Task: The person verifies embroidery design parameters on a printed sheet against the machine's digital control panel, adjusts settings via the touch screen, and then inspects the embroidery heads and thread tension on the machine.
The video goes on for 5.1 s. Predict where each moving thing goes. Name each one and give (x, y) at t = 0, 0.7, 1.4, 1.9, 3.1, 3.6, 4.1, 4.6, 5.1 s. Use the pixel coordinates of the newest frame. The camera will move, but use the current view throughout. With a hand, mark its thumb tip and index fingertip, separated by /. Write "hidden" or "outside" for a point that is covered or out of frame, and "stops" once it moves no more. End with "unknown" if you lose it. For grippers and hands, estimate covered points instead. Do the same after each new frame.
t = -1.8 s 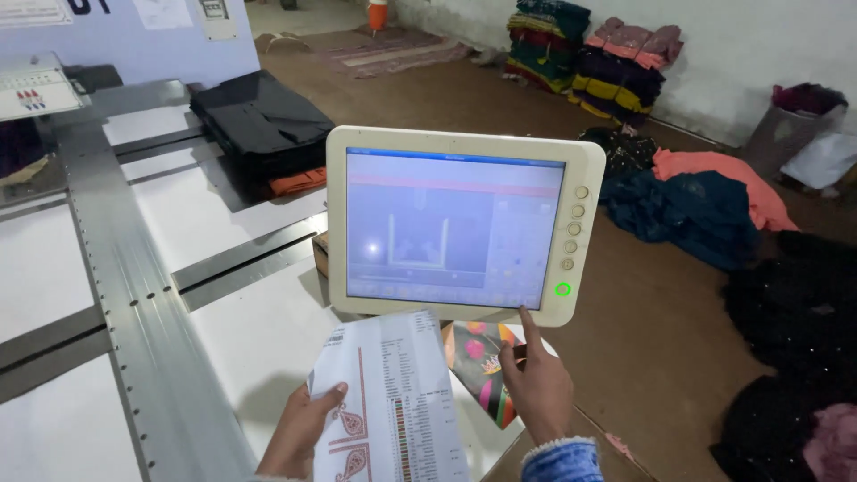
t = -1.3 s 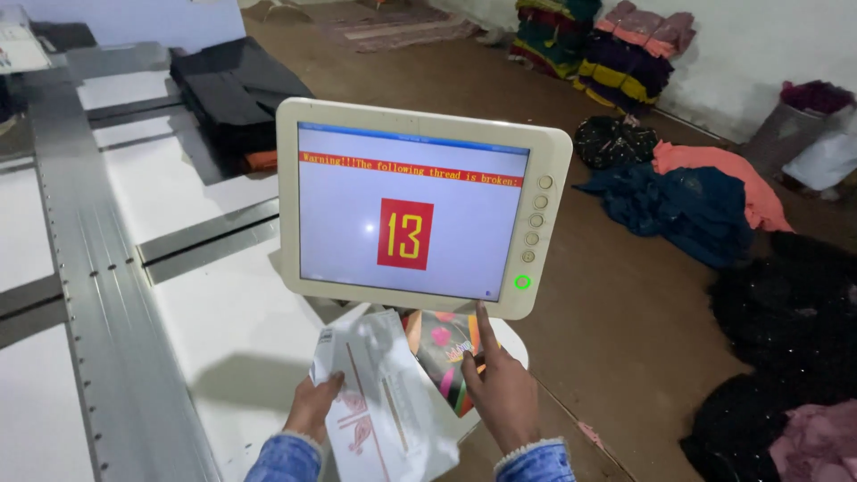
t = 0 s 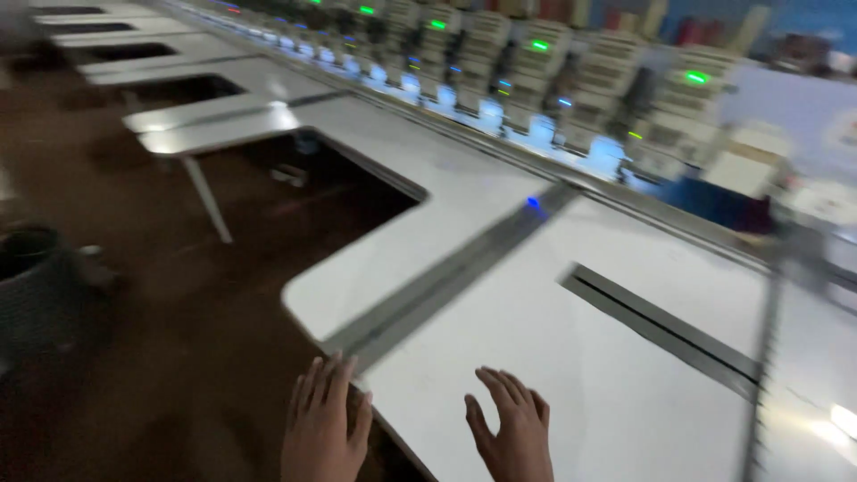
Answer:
left hand: (368, 394)/(352, 360) (205, 277)/(181, 257) (109, 169)/(93, 162) (96, 127)/(81, 111) (59, 52)/(53, 43) (76, 28)/(76, 21) (135, 27)/(137, 21) (183, 29)/(186, 24) (224, 36)/(227, 32)
right hand: (471, 401)/(477, 373) (265, 248)/(268, 231) (180, 176)/(181, 163) (144, 124)/(148, 116) (94, 54)/(99, 50) (102, 38)/(110, 35) (155, 45)/(163, 45) (190, 40)/(198, 40) (234, 47)/(238, 48)

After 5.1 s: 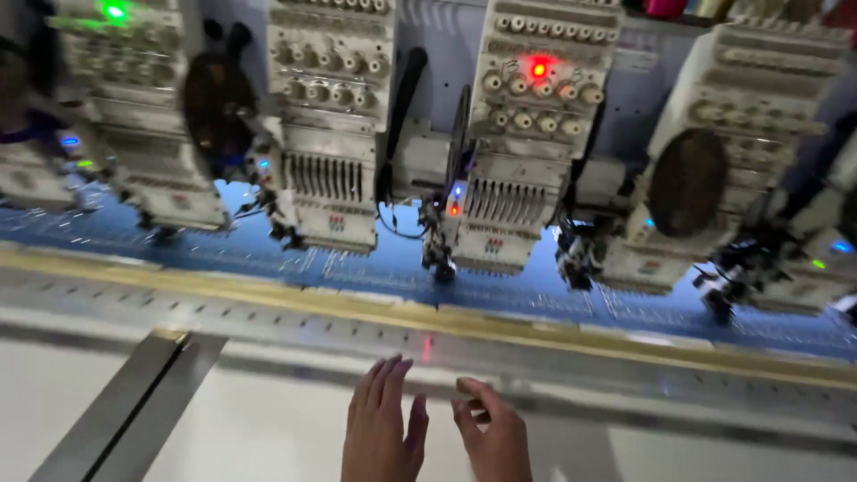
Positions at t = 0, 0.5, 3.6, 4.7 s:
left hand: (421, 398)/(409, 362) (433, 303)/(422, 285) (448, 318)/(457, 336) (425, 298)/(437, 314)
right hand: (457, 404)/(458, 383) (471, 288)/(468, 287) (460, 275)/(455, 281) (481, 214)/(478, 212)

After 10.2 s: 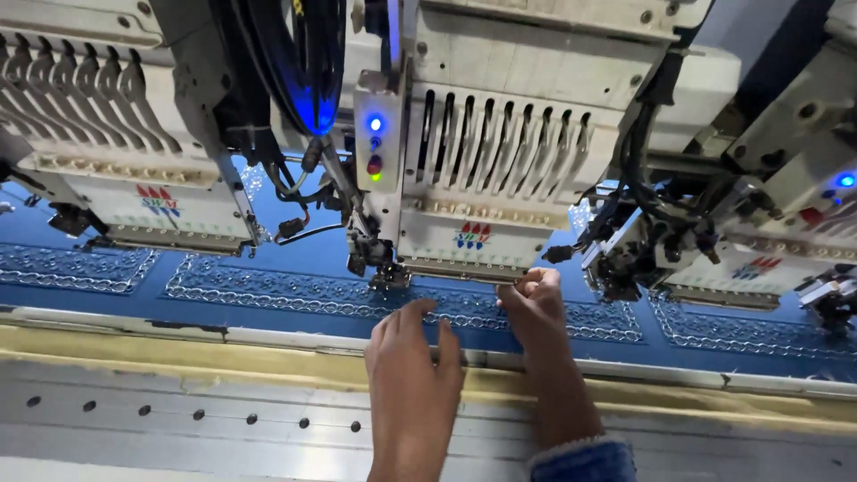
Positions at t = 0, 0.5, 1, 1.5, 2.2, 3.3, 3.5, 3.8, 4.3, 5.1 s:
left hand: (445, 323)/(437, 304) (462, 324)/(453, 306) (529, 338)/(548, 351) (569, 399)/(568, 446) (546, 373)/(553, 401) (345, 322)/(380, 334) (348, 319)/(381, 332) (353, 316)/(385, 329) (349, 316)/(382, 330) (369, 315)/(394, 329)
right hand: (498, 286)/(521, 278) (509, 303)/(528, 288) (563, 467)/(595, 435) (548, 302)/(526, 316) (531, 287)/(520, 290) (424, 293)/(414, 300) (428, 296)/(424, 300) (431, 291)/(426, 294) (430, 291)/(437, 297) (424, 376)/(430, 364)

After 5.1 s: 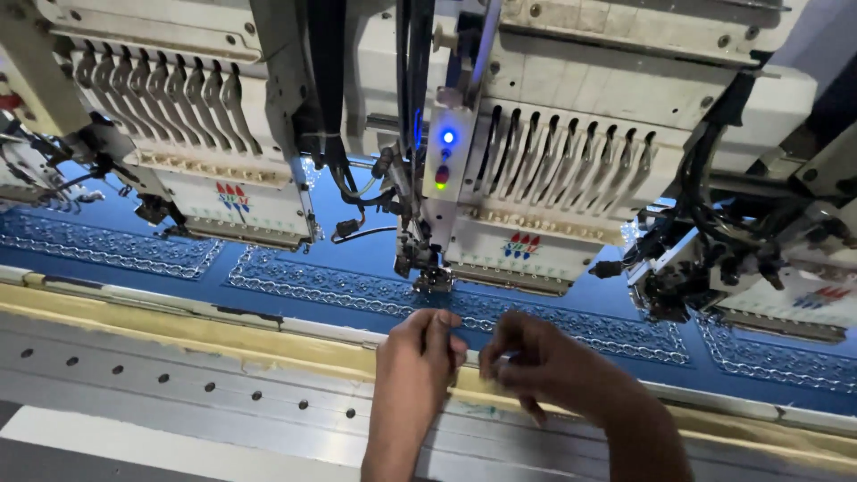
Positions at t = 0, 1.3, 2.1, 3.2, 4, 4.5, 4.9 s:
left hand: (442, 313)/(463, 329) (546, 349)/(550, 381) (542, 351)/(558, 370) (512, 308)/(524, 329) (710, 384)/(707, 391) (686, 365)/(674, 362) (652, 362)/(651, 356)
right hand: (491, 377)/(498, 365) (544, 280)/(512, 268) (529, 291)/(501, 292) (609, 361)/(640, 380) (723, 390)/(734, 413) (733, 382)/(723, 375) (698, 383)/(690, 379)

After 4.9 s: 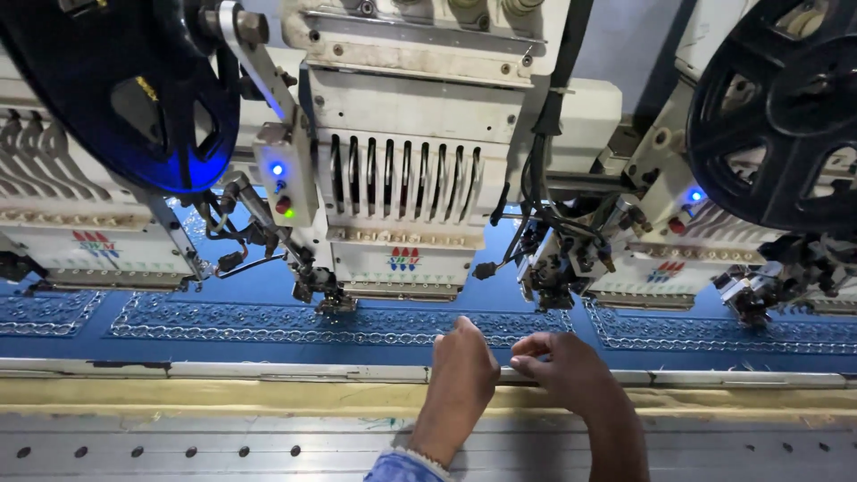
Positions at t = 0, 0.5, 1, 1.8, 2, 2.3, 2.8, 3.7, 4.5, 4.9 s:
left hand: (476, 351)/(478, 345) (448, 368)/(445, 372) (293, 373)/(286, 373) (256, 389)/(290, 355) (265, 398)/(265, 356) (191, 455)/(174, 397) outside unknown
right hand: (511, 364)/(511, 362) (466, 393)/(449, 379) (389, 397)/(381, 403) (354, 401)/(350, 414) (326, 420)/(326, 433) (262, 449)/(278, 437) outside unknown

